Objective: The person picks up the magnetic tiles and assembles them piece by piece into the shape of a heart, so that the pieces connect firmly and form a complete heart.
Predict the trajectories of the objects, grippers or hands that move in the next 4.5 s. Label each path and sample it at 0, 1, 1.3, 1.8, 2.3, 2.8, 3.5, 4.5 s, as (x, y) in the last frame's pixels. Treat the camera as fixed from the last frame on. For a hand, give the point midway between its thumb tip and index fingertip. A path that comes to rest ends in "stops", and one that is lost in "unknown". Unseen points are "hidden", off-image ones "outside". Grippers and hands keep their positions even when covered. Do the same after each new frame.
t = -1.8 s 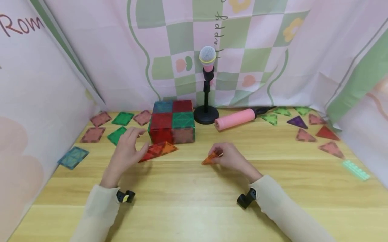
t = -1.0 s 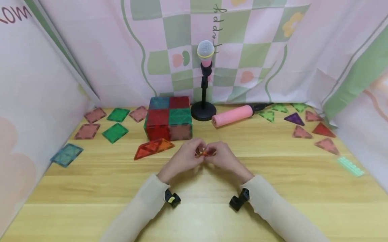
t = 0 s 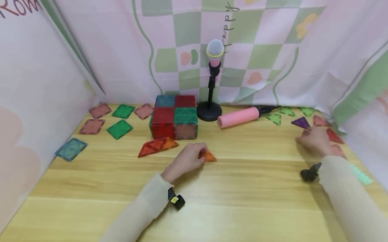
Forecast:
pink triangle tile: hidden (251, 142) (223, 153) (220, 154) stops
light green triangle tile: (275, 118) (275, 118) (275, 118) (275, 118) (275, 118) (272, 123) (259, 145) (230, 157)
right hand: (307, 135) (252, 148) (226, 156) (238, 151) (281, 121) (278, 123) (264, 144) (242, 155)

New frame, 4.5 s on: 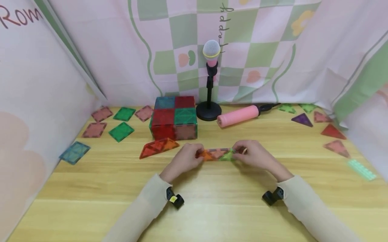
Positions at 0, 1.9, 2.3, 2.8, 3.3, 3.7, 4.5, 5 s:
orange triangle tile: (207, 156) (187, 148) (187, 148) (188, 149) (184, 150) stops
pink triangle tile: (218, 153) (195, 143) stops
light green triangle tile: (229, 156) (207, 142) stops
purple triangle tile: (302, 120) (288, 123) (273, 134) (236, 157) (212, 164) stops
left hand: (211, 157) (191, 150) (194, 149) (195, 141) (219, 163) stops
right hand: (241, 154) (298, 128) (280, 132) (247, 154) (226, 165) (239, 158) (335, 148) unknown

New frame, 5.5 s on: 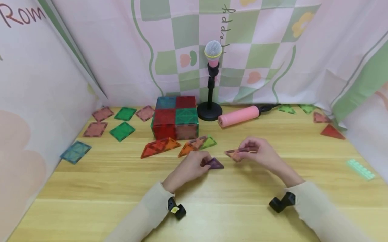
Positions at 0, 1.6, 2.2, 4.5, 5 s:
purple triangle tile: (215, 164) (213, 160) (213, 160) (215, 153) (215, 153)
pink triangle tile: (234, 155) (227, 161) (227, 161) (227, 151) (227, 151)
red triangle tile: (332, 132) (329, 126) (320, 136) (238, 149) (238, 149)
left hand: (219, 164) (227, 162) (227, 162) (228, 154) (227, 153)
right hand: (247, 152) (330, 131) (326, 139) unknown

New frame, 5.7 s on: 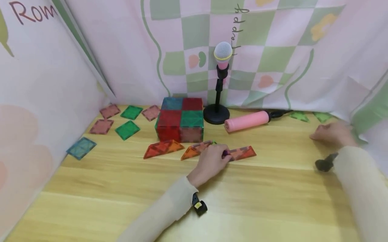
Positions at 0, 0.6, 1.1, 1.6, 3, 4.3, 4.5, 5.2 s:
pink triangle tile: (303, 144) (272, 159) (246, 174) (223, 179) (215, 179) stops
light green triangle tile: (299, 116) (299, 116) (299, 116) (299, 116) (298, 117) (305, 143) (299, 147) (256, 174)
left hand: (239, 156) (238, 156) (235, 152) (228, 174) (218, 181) stops
right hand: (324, 135) (283, 159) (258, 176) (233, 182) (306, 118) (305, 142) (303, 146) (263, 173)

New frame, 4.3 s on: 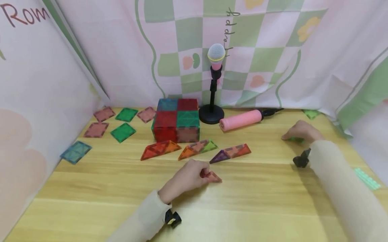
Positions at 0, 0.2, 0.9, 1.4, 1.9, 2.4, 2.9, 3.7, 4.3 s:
light green triangle tile: (296, 139) (291, 143) (252, 170) (225, 175) stops
light green triangle tile: (311, 114) (311, 114) (311, 114) (311, 114) (311, 114) (311, 113) (303, 127) (294, 141) (268, 165)
right hand: (296, 138) (295, 142) (258, 169) (235, 175) (288, 140) (310, 127) (303, 140) (301, 143) (275, 163)

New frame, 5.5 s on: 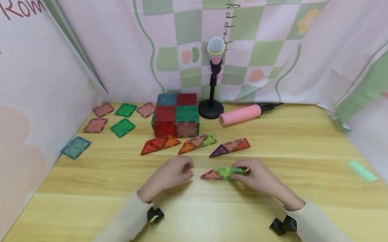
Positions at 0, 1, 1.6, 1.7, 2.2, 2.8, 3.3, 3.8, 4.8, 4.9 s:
purple triangle tile: (219, 151) (219, 151) (219, 151) (219, 151) (219, 151) (219, 151) (219, 151) (219, 152) (213, 162) (212, 163)
pink triangle tile: (232, 145) (232, 145) (232, 145) (232, 145) (232, 145) (232, 145) (232, 145) (230, 148) (222, 161) (221, 161)
red triangle tile: (243, 144) (243, 144) (243, 144) (243, 144) (243, 144) (243, 144) (243, 144) (241, 144) (236, 162) (234, 161)
pink triangle tile: (210, 175) (215, 181) (215, 181) (213, 183) (212, 184) (212, 186) (210, 189) stops
light green triangle tile: (224, 173) (230, 179) (229, 179) (228, 180) (226, 181) (224, 183) stops
light green triangle tile: (238, 172) (244, 177) (244, 178) (243, 179) (240, 180) (239, 182) (239, 184) stops
blue square tile: (76, 147) (81, 146) (94, 161) (100, 165) (187, 167) (203, 168) (204, 172) (204, 172) stops
left hand: (200, 171) (87, 145) (98, 167) (106, 168) (194, 168) (212, 170) (213, 173) stops
right hand: (238, 176) (245, 181) (244, 182) (243, 183) (241, 184) (239, 186) (238, 185) (241, 147) (244, 190) (245, 192)

